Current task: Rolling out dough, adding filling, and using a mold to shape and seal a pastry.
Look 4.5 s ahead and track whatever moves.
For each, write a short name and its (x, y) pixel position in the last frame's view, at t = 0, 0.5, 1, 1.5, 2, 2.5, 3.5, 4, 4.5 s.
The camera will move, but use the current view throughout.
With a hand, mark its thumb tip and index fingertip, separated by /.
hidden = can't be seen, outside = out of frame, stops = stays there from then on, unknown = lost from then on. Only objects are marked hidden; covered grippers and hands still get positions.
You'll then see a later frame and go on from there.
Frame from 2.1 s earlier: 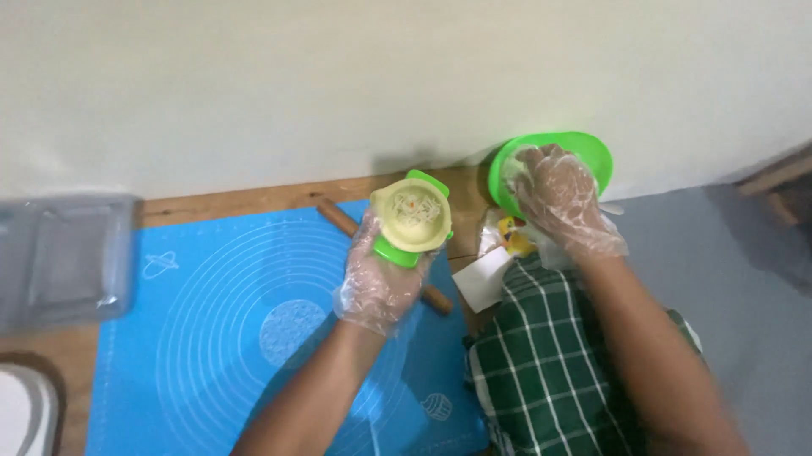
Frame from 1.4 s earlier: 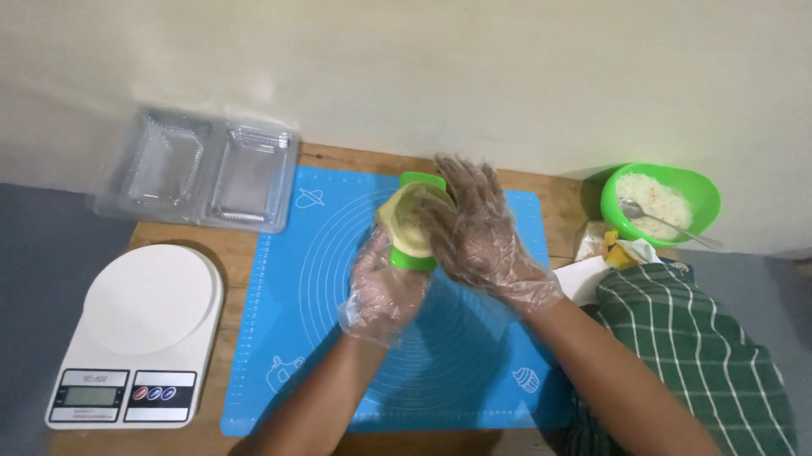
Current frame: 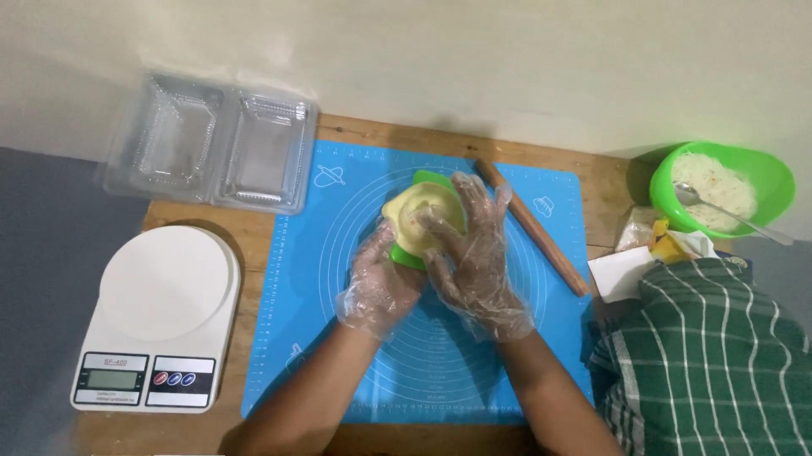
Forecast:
left hand: (392, 213)/(412, 207) (398, 203)/(419, 197) (390, 207)/(413, 199) (381, 205)/(407, 198) (383, 204)/(408, 200) (375, 203)/(408, 198) (384, 212)/(416, 207) (383, 211)/(419, 203) (380, 205)/(415, 197)
right hand: (426, 251)/(420, 216) (412, 249)/(410, 205) (439, 235)/(430, 205) (439, 255)/(430, 219) (428, 258)/(413, 238) (440, 254)/(437, 202) (420, 255)/(409, 223) (445, 245)/(428, 205) (453, 238)/(439, 213)

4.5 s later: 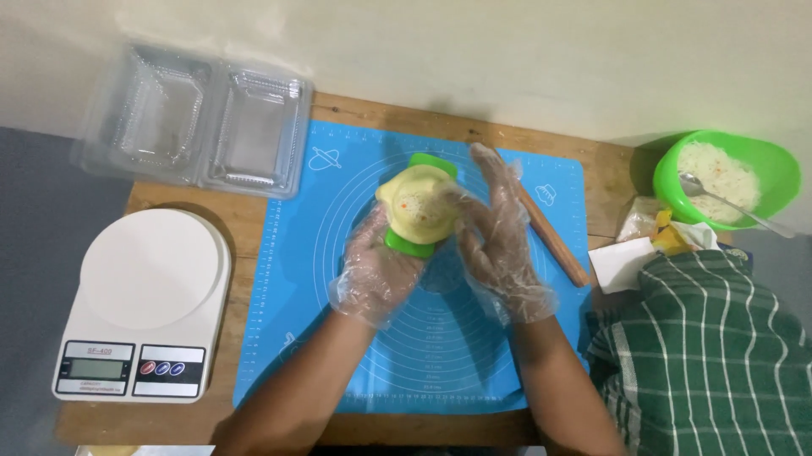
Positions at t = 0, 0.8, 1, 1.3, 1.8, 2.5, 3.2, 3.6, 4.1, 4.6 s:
green plastic pastry mold: (420, 206) (413, 203) (413, 203) (418, 207) (435, 219) (392, 215) (451, 231) (465, 242) (457, 236) (429, 242)
round dough wrapper with filling: (420, 204) (411, 199) (413, 199) (416, 203) (435, 219) (390, 215) (449, 231) (463, 243) (454, 239) hidden
left hand: (380, 190)/(416, 182) (369, 193)/(407, 184) (370, 194)/(409, 185) (376, 193)/(412, 187) (408, 192)/(419, 189) (356, 188)/(383, 175) (476, 255)/(441, 226) (482, 264)/(453, 229) (456, 245)/(440, 225) (418, 234)/(408, 226)
right hand: (457, 227)/(442, 199) (438, 241)/(433, 211) (431, 250)/(426, 218) (436, 238)/(426, 217) (461, 196)/(459, 176) (398, 253)/(410, 196) (515, 213)/(467, 207) (492, 217)/(516, 207) (491, 223)/(494, 207) (461, 232)/(446, 227)

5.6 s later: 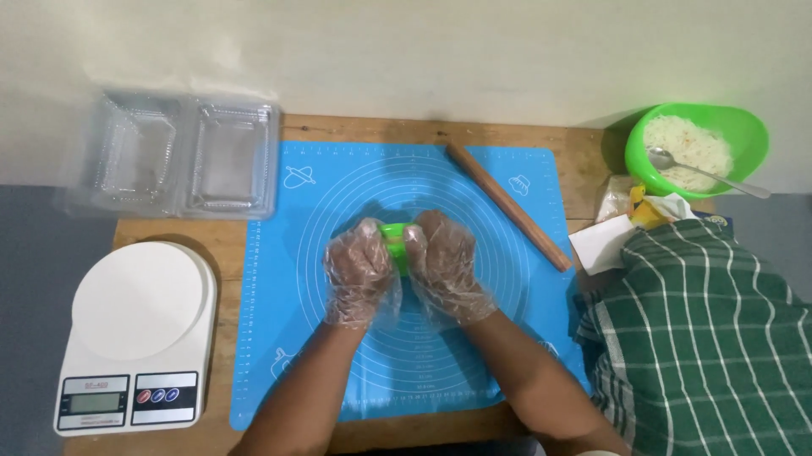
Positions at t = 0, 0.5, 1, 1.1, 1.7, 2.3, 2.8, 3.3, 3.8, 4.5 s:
right hand: (428, 227)/(401, 227) (406, 237)/(415, 238) (411, 235)/(416, 226) (414, 240)/(405, 228) (409, 239)/(417, 239) (399, 237)/(411, 225) (408, 235)/(398, 227) (397, 232)/(409, 240) (410, 244)/(401, 223) (397, 229)/(408, 231)

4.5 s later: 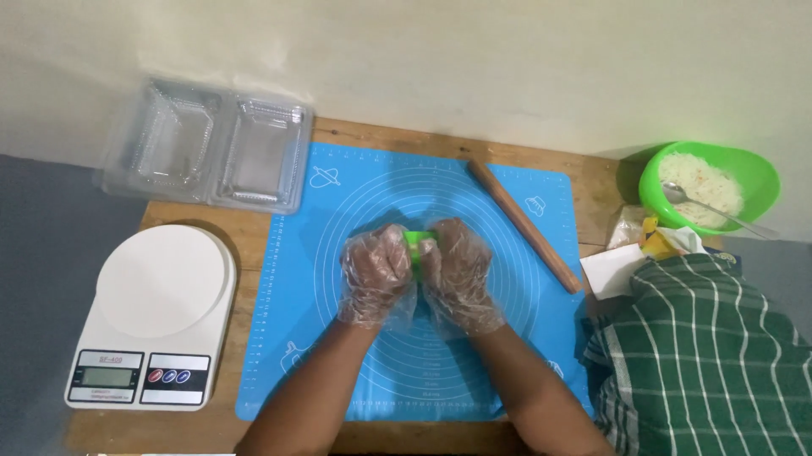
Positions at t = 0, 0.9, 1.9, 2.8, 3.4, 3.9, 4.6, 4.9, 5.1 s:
green plastic pastry mold: (415, 247) (413, 247) (416, 251) (417, 252) (451, 222) (441, 236) (454, 249) (455, 248) (444, 240)
round dough wrapper with filling: hidden hidden hidden hidden (429, 216) (440, 223) (458, 238) (456, 237) (439, 223)
left hand: (403, 232)/(396, 249) (397, 231)/(396, 242) (393, 228)/(397, 245) (402, 233)/(400, 248) (409, 241)/(405, 201) (448, 249)/(429, 205) (457, 258)/(444, 222) (460, 252)/(441, 219) (451, 242)/(430, 209)
right hand: (422, 234)/(429, 239) (425, 234)/(431, 238) (431, 245)/(432, 228) (435, 239)/(438, 244) (505, 199)/(476, 208) (479, 228)/(467, 223) (457, 263)/(466, 237) (456, 266)/(468, 238) (443, 269)/(455, 241)

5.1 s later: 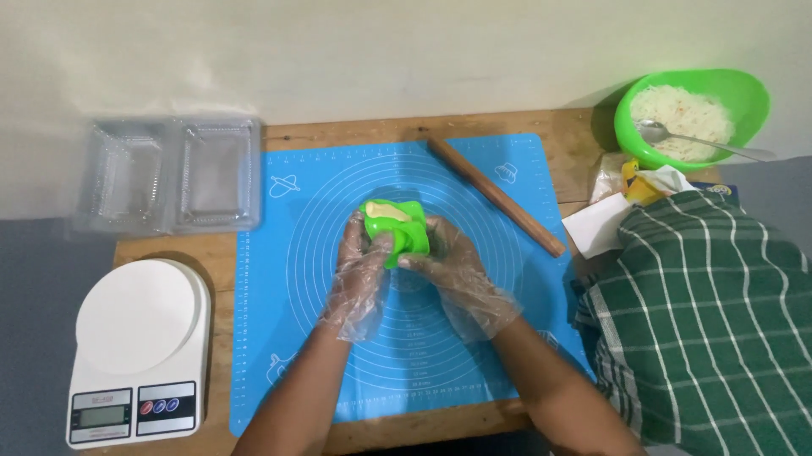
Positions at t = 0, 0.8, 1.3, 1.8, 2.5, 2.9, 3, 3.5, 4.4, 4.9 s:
green plastic pastry mold: (395, 229) (405, 232) (422, 245) (413, 241) (384, 224) (383, 219) (379, 217) (373, 215) (372, 215) (405, 273)
round dough wrapper with filling: (387, 213) (402, 223) hidden hidden hidden hidden hidden hidden hidden hidden
small scrap of dough: hidden hidden hidden (441, 238) (424, 240) (415, 242) (411, 241) (411, 242) (461, 224) (490, 213)
left hand: (402, 231)/(380, 200) (413, 242)/(394, 199) (438, 258)/(425, 215) (415, 241)/(404, 199) (368, 207)/(379, 191) (362, 216)/(362, 201) (361, 208)/(359, 194) (363, 209)/(353, 191) (365, 222)/(346, 200) (400, 254)/(389, 226)
right hand: (394, 260)/(406, 228) (432, 240)/(432, 220) (432, 242)/(439, 243) (450, 228)/(453, 219) (412, 248)/(420, 235) (414, 240)/(419, 232) (411, 240)/(418, 235) (404, 248)/(412, 232) (417, 235)/(423, 226) (471, 212)/(480, 194)

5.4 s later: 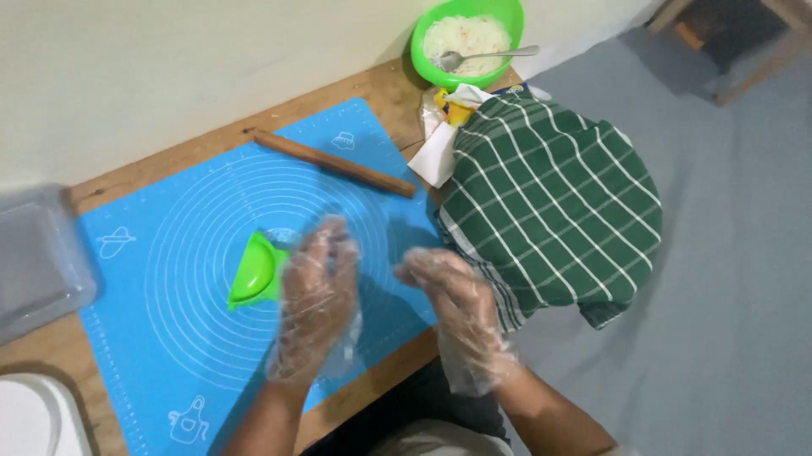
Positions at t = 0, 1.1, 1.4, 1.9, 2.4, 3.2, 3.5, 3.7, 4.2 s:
green plastic pastry mold: (258, 272) (258, 272) (258, 272) (258, 272) (258, 272) (258, 272) (272, 262) (281, 264) (282, 276)
green checkered cloth: (549, 205) (541, 216) (550, 215) (553, 218) (550, 222) (547, 212) stops
left hand: (355, 250)/(344, 222) (470, 226)/(473, 218) (488, 228)/(484, 219) (478, 224)/(473, 220) (461, 242)/(427, 213) (439, 242)/(419, 200) (272, 262)/(219, 237) (275, 276)/(236, 256) (271, 285)/(243, 259)
right hand: (411, 284)/(400, 264) (488, 330)/(485, 335) (470, 319)/(460, 313) (487, 295)/(499, 261) (515, 386)/(513, 367) (617, 290)/(622, 267) (389, 293)/(384, 265) (292, 269)/(305, 243) (254, 264)/(248, 249)

